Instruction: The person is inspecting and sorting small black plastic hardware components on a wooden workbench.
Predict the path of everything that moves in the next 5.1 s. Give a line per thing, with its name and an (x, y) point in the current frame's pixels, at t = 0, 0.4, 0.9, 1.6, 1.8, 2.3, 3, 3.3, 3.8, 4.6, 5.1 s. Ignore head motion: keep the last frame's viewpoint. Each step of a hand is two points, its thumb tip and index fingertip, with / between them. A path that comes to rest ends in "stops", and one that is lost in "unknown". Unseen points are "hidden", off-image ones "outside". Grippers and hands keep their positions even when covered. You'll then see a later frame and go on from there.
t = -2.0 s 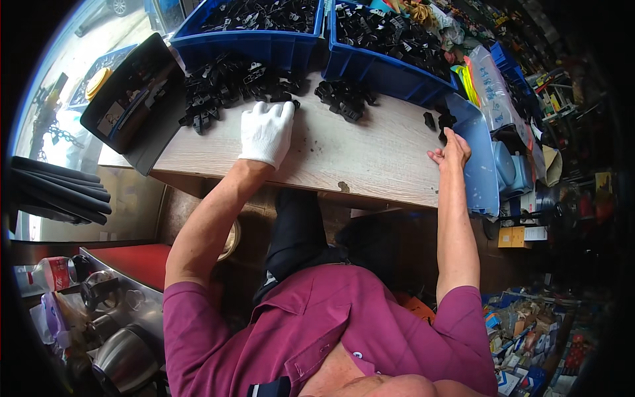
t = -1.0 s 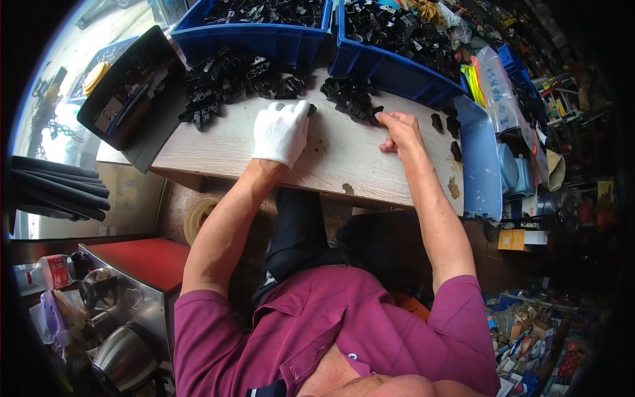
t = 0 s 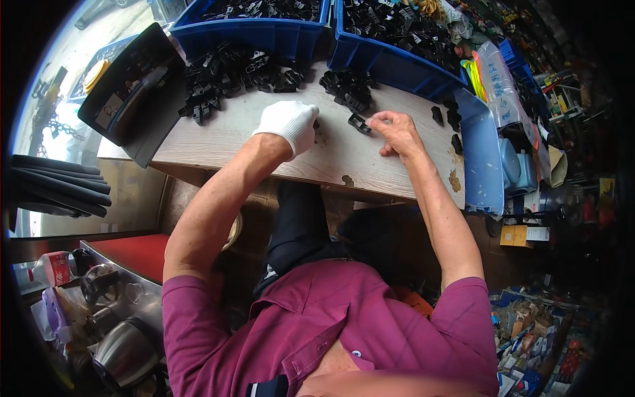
black plastic clip housing: (359, 124) (357, 124) (365, 130) (372, 130) (370, 131) (365, 132) (420, 124) (452, 136) hidden hidden hidden
small black plastic insert: (316, 124) (323, 119) (355, 129) hidden hidden hidden hidden hidden hidden hidden hidden
black plastic clip housing: hidden hidden hidden hidden hidden hidden (402, 129) (402, 129) (405, 127) (375, 137) (382, 141)
small black plastic insert: hidden hidden hidden hidden hidden hidden hidden hidden hidden (312, 102) (376, 141)
left hand: (308, 122)/(307, 120) (312, 123)/(312, 116) (343, 128)/(356, 118) (352, 129)/(365, 124) (352, 132)/(364, 126) (349, 132)/(359, 121) (356, 105)/(366, 92) (287, 92)/(295, 79) (293, 87)/(284, 86) (308, 108)/(310, 100) (367, 138)/(379, 134)
right hand: (367, 123)/(371, 121) (360, 133)/(369, 125) (357, 138)/(358, 131) (360, 135)/(361, 127) (361, 136)/(360, 127) (358, 138)/(358, 129) (421, 126)/(423, 130) (451, 129)/(453, 131) (400, 133)/(408, 123) (374, 144)/(380, 140) (376, 149)/(374, 140)

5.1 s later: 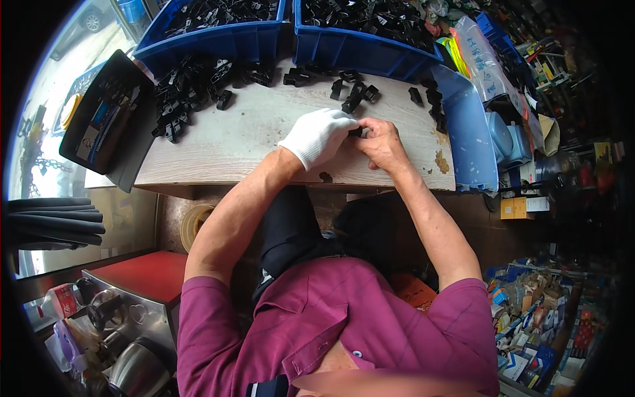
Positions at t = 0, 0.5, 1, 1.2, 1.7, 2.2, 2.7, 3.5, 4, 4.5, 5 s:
black plastic clip housing: (358, 131) (362, 135) (364, 123) (388, 116) (431, 97) hidden hidden hidden hidden hidden hidden
black plastic clip housing: (371, 94) (371, 94) (371, 94) (371, 94) (371, 94) (368, 92) (370, 107) (347, 136) (361, 137) (356, 138) (404, 109)
small black plastic insert: hidden hidden hidden hidden hidden hidden (280, 115) (347, 126) hidden hidden hidden
left hand: (342, 130)/(354, 123) (339, 149)/(352, 132) (247, 94)/(242, 87) (228, 99)/(225, 94) (250, 93)/(253, 82) (270, 114)/(271, 110) (270, 127)/(275, 111) (337, 129)/(343, 117) (341, 143)/(354, 133) (338, 149)/(350, 134) (267, 95)/(273, 86)
right hand: (353, 140)/(351, 131) (354, 143)/(351, 132) (364, 132)/(368, 130) (390, 119)/(395, 122) (416, 95)/(420, 105) (369, 93)/(375, 97) (376, 106)/(381, 108) (350, 144)/(354, 138) (354, 145)/(351, 136) (353, 146)/(351, 136) (407, 113)/(411, 117)

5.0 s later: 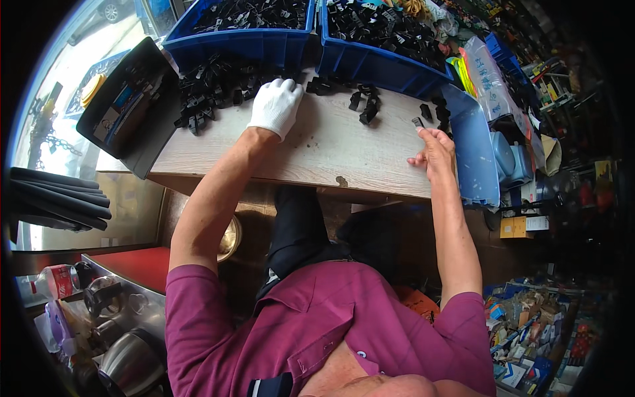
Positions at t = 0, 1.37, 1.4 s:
black plastic clip housing: (368, 115) (360, 131) (357, 134)
left hand: (290, 99)/(296, 92) (317, 112)/(323, 100) (325, 117)/(331, 105)
right hand: (419, 128)/(422, 132) (365, 135)/(367, 130) (362, 140)/(364, 134)

